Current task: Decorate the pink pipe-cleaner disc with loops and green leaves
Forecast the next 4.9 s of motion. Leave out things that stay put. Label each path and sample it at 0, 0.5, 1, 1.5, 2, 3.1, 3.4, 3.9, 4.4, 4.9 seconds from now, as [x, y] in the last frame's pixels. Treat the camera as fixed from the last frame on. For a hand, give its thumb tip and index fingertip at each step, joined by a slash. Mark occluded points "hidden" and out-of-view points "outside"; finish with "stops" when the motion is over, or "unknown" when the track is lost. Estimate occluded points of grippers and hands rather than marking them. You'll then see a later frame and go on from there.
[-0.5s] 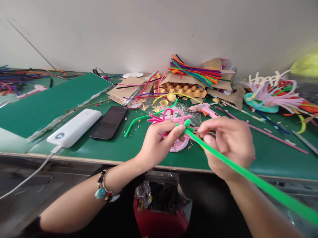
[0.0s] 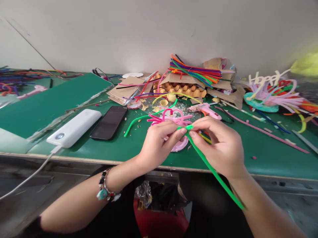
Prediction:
green pipe cleaner with leaf loops: [211, 168] [221, 170] [222, 169] [223, 174] [231, 168] [216, 124] [237, 140] [224, 163] [225, 165] [232, 156]
left hand: [187, 130]/[180, 145] [187, 128]/[179, 148] [184, 125]/[181, 145] [185, 127]/[180, 147] [185, 124]/[179, 143] [189, 131]/[177, 147] [188, 129]/[175, 136] [192, 126]/[180, 140] [193, 131]/[181, 136] [190, 129]/[179, 137]
right hand: [190, 131]/[190, 134] [191, 130]/[193, 134] [190, 133]/[189, 131] [192, 133]/[185, 134] [191, 135]/[185, 131] [193, 129]/[192, 136] [189, 132]/[187, 134] [190, 139]/[182, 137] [193, 138]/[183, 133] [189, 135]/[184, 137]

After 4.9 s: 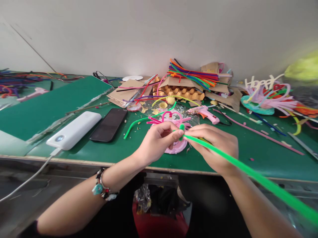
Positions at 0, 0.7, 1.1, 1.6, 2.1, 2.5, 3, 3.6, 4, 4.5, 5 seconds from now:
green pipe cleaner with leaf loops: [229, 158] [195, 109] [202, 114] [194, 113] [238, 125] [231, 143] [230, 147] [180, 107] [190, 107] [194, 110] [231, 126]
left hand: [189, 131]/[178, 139] [188, 138]/[180, 143] [185, 136]/[183, 142] [181, 138]/[180, 137] [179, 127]/[175, 136] [183, 131]/[181, 142] [185, 134]/[194, 131] [177, 139]/[178, 147] [182, 143]/[178, 152] [183, 142]/[178, 150] [175, 132]/[172, 133]
right hand: [187, 137]/[183, 139] [184, 136]/[189, 139] [187, 133]/[187, 132] [184, 132]/[184, 133] [191, 131]/[190, 131] [187, 133]/[185, 134] [188, 132]/[184, 132] [182, 135]/[179, 130] [182, 134]/[183, 136] [181, 134]/[184, 137] [184, 133]/[182, 135]

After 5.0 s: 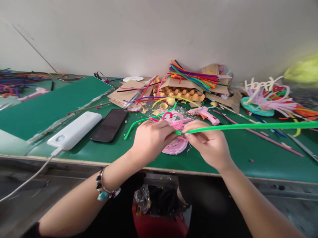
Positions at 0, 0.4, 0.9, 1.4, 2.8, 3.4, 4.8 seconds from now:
green pipe cleaner with leaf loops: [231, 127] [227, 152] [226, 157] [226, 158] [192, 107] [225, 124] [200, 119]
left hand: [175, 133]/[172, 133] [179, 136]/[180, 141] [184, 139]/[178, 142] [182, 136]/[174, 140] [178, 134]/[175, 137] [180, 131]/[175, 143] [180, 141]/[180, 147]
right hand: [184, 134]/[182, 136] [187, 142]/[184, 143] [189, 139]/[185, 140] [187, 139]/[183, 141] [182, 133]/[183, 137] [184, 133]/[183, 135] [185, 133]/[189, 137]

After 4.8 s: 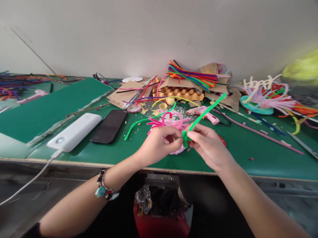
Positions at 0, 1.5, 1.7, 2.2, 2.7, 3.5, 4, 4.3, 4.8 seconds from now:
green pipe cleaner with leaf loops: [200, 118] [204, 155] [203, 154] [197, 144] [191, 121] [207, 136] [192, 122] [188, 125] [198, 126]
left hand: [180, 141]/[180, 147] [181, 131]/[174, 131] [177, 127]/[176, 137] [182, 130]/[175, 138] [177, 137]/[175, 144] [180, 132]/[175, 137] [175, 138]/[171, 143] [177, 140]/[172, 146] [184, 129]/[175, 140]
right hand: [185, 132]/[189, 137] [182, 141]/[177, 139] [183, 140]/[174, 134] [180, 135]/[176, 135] [179, 132]/[178, 133] [182, 131]/[179, 130] [179, 132]/[179, 138] [179, 131]/[179, 135] [183, 130]/[185, 131]

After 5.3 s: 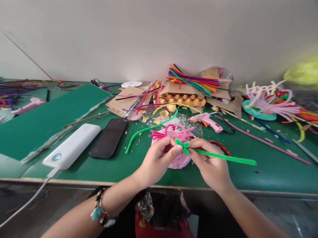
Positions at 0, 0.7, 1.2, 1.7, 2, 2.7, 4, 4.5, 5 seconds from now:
green pipe cleaner with leaf loops: [209, 154] [197, 181] [201, 164] [195, 135] [194, 134] [187, 147] [204, 150] [204, 154] [200, 159]
left hand: [184, 145]/[176, 153] [181, 146]/[176, 155] [184, 150]/[178, 157] [190, 159]/[185, 156] [191, 156]/[183, 153] [177, 155]/[177, 158] [178, 142]/[177, 147] [181, 148]/[177, 145] [185, 145]/[179, 153]
right hand: [185, 149]/[184, 152] [186, 160]/[179, 163] [184, 155]/[186, 159] [184, 150]/[186, 154] [183, 148]/[188, 156] [179, 156]/[180, 153] [185, 147]/[187, 149] [186, 146]/[187, 153] [185, 150]/[187, 157]

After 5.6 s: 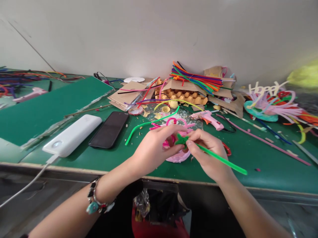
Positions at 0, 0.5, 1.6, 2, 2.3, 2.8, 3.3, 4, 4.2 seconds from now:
green pipe cleaner with leaf loops: [204, 149] [209, 149] [197, 150] [199, 149] [206, 149] [199, 135] [184, 139] [189, 140] [190, 140]
left hand: [181, 146]/[186, 135] [187, 148]/[183, 142] [189, 140]/[184, 139] [186, 137]/[180, 137] [190, 139]/[184, 139] [187, 141]/[181, 138] [187, 136]/[179, 136] [196, 153]/[188, 137] [195, 148]/[188, 138]
right hand: [186, 142]/[192, 150] [189, 142]/[193, 151] [185, 145]/[183, 151] [187, 145]/[185, 152] [191, 146]/[193, 155] [196, 134]/[196, 130] [191, 141]/[182, 136] [191, 140]/[191, 140] [195, 140]/[194, 136]

